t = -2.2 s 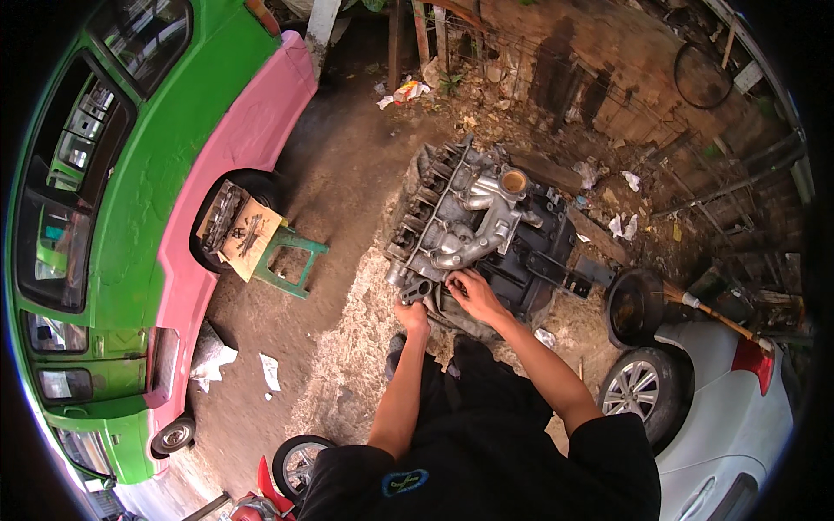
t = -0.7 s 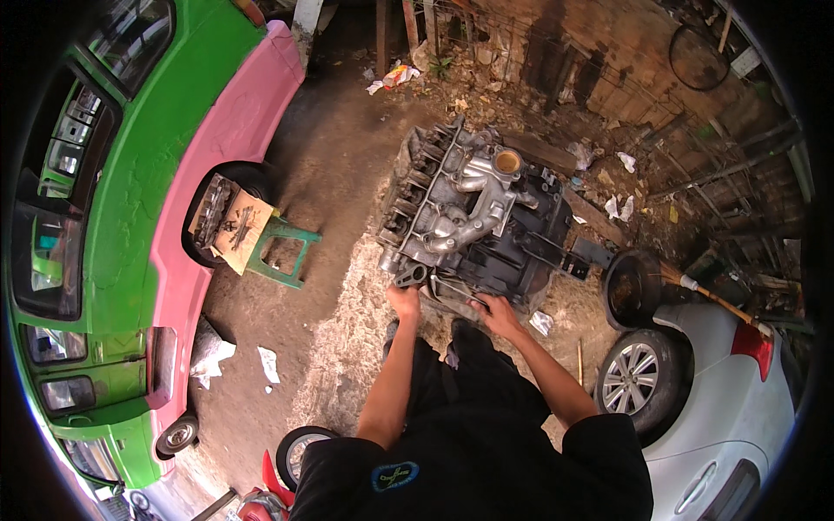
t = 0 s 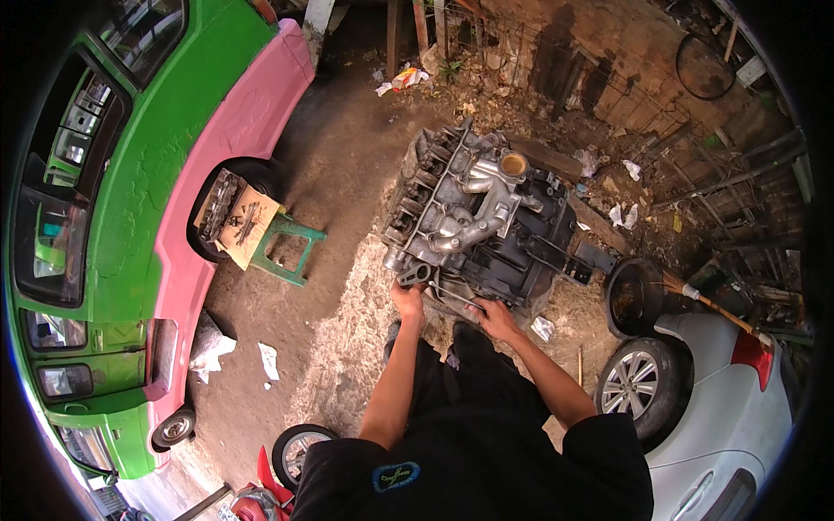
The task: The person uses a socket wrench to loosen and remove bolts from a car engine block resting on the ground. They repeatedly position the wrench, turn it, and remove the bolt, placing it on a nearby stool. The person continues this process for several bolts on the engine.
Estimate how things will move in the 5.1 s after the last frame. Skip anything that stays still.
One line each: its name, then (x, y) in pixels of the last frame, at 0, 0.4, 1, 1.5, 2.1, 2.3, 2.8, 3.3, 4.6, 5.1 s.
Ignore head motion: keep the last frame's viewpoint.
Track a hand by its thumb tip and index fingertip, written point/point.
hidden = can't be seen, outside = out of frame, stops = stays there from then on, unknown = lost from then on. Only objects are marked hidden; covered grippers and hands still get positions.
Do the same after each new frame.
metal L-shaped socket wrench: (456, 296) (455, 295) (455, 293) (456, 293) (455, 288) (456, 288) (458, 287) (457, 287) (405, 272) (407, 273)
right hand: (470, 309)/(471, 304) (469, 307)/(470, 304) (469, 307)/(470, 304) (471, 306)/(470, 303) (471, 302)/(468, 300) (472, 304)/(470, 301) (475, 303)/(472, 299) (471, 304)/(473, 299) (429, 274)/(430, 258) (430, 274)/(436, 261)

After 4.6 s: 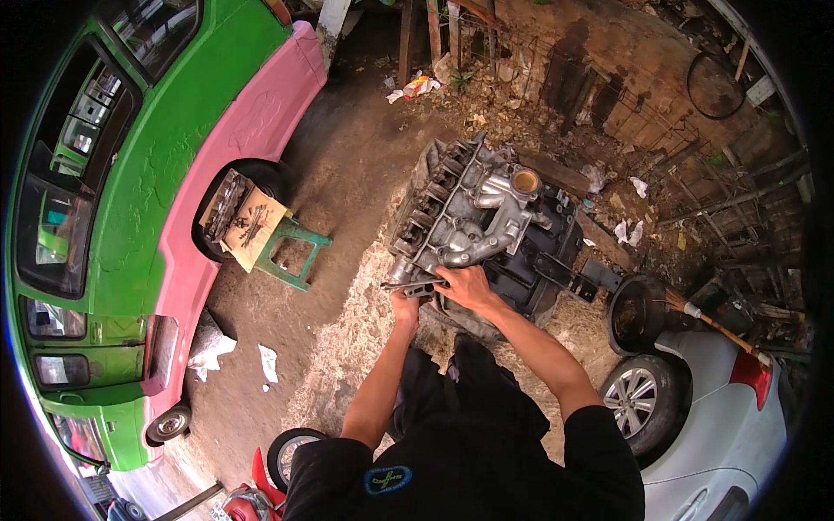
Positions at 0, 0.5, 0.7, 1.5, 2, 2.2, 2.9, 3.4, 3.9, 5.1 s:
metal L-shaped socket wrench: (412, 284) (413, 285) (414, 282) (415, 281) (414, 279) (414, 279) (448, 313) (432, 312) (426, 307) (419, 306)
left hand: (422, 285)/(422, 280) (420, 292)/(417, 282) (421, 290)/(420, 282) (421, 291)/(420, 286) (422, 291)/(420, 286) (423, 290)/(420, 285) (412, 293)/(419, 283) (417, 292)/(421, 283) (422, 297)/(423, 286) (412, 272)/(401, 252)
right hand: (436, 287)/(437, 271) (437, 287)/(443, 274) (435, 286)/(442, 273) (436, 285)/(442, 272) (436, 284)/(442, 271) (436, 283)/(443, 271) (462, 330)/(462, 329) (434, 316)/(428, 315) (426, 307)/(424, 305) (422, 296)/(433, 286)

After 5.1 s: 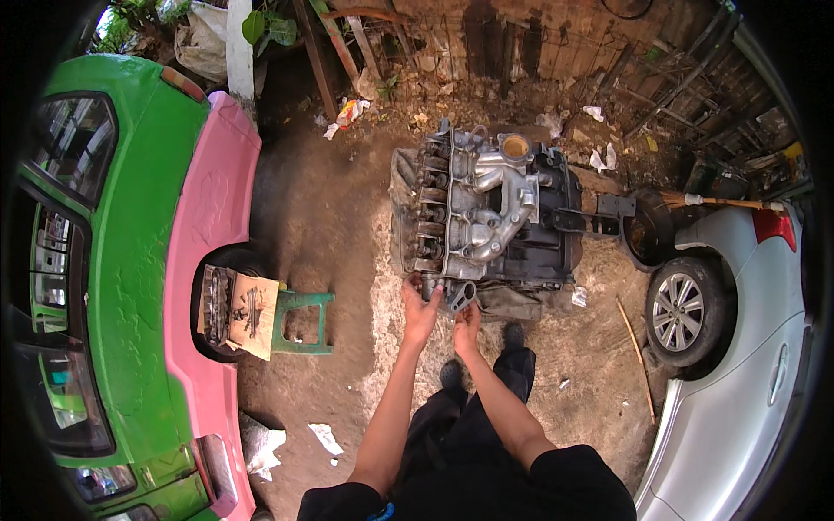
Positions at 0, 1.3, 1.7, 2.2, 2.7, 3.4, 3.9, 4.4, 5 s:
metal L-shaped socket wrench: (456, 318) (452, 316) (451, 316) (473, 306) (468, 321) (455, 317) (490, 302) (461, 314) (457, 320)
left hand: (439, 288)/(417, 274) (439, 289)/(415, 275) (439, 291)/(417, 280) (441, 291)/(428, 287) (442, 291)/(428, 285) (442, 291)/(428, 287) (440, 291)/(427, 289) (440, 291)/(423, 285) (443, 295)/(426, 292)

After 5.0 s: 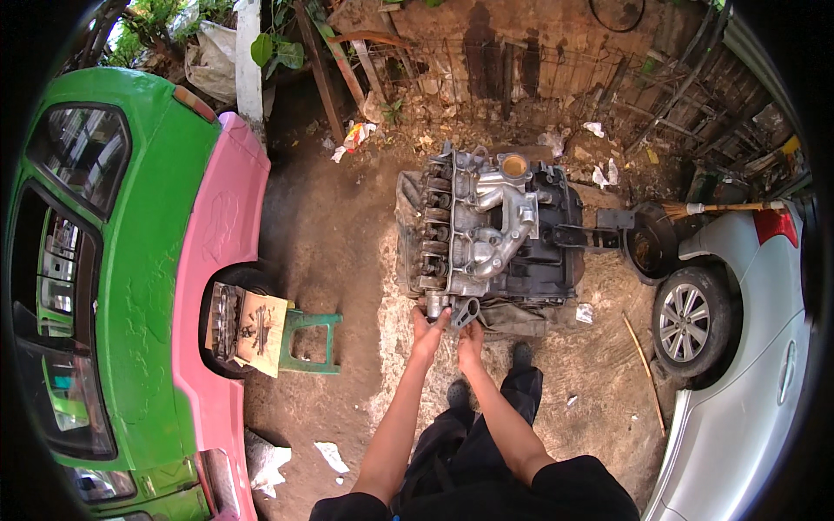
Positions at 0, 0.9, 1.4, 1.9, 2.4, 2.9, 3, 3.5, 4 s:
metal L-shaped socket wrench: (463, 333) (477, 324) (474, 331) (458, 330) (455, 335) (454, 345) (457, 345) (451, 333) (453, 333)
right hand: (458, 324)/(459, 313) (470, 318)/(471, 310) (472, 314)/(473, 308) (467, 313)/(469, 306) (468, 313)/(465, 315) (479, 306)/(467, 314) (482, 310)/(466, 316) (457, 316)/(458, 308) (456, 313)/(456, 306)

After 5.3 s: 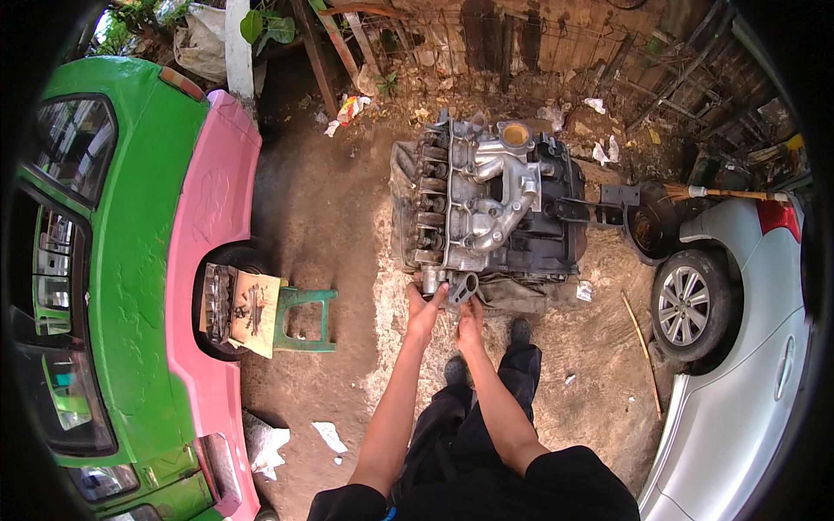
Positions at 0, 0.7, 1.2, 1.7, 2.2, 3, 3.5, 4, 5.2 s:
metal L-shaped socket wrench: (463, 317) (460, 319) (464, 311) (482, 306) (454, 311) (518, 294) (515, 300) (521, 302) (457, 310)
right hand: (463, 296)/(463, 289) (457, 297)/(456, 289) (457, 299)/(456, 293) (474, 294)/(468, 294) (455, 292)/(455, 285) (472, 298)/(476, 301) (467, 297)/(472, 295) (470, 301)/(477, 298) (453, 294)/(451, 290)

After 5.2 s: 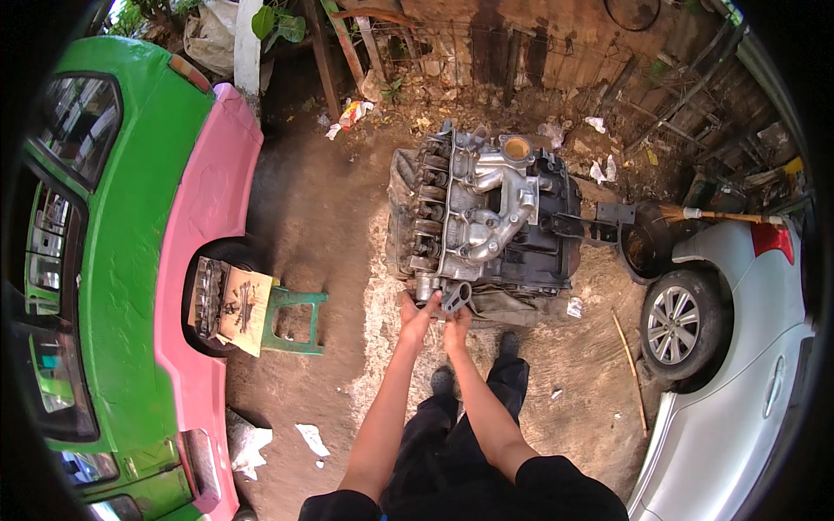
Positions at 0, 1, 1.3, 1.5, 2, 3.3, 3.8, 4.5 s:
metal L-shaped socket wrench: (448, 319) (447, 318) (446, 320) (446, 319) (510, 311) (510, 310) (434, 333) (434, 327)
right hand: (445, 303)/(443, 299) (450, 304)/(455, 296) (448, 305)/(452, 294) (444, 308)/(450, 294) (467, 314)/(469, 307) (471, 316)/(471, 310) (456, 296)/(452, 297) (456, 300)/(450, 300)

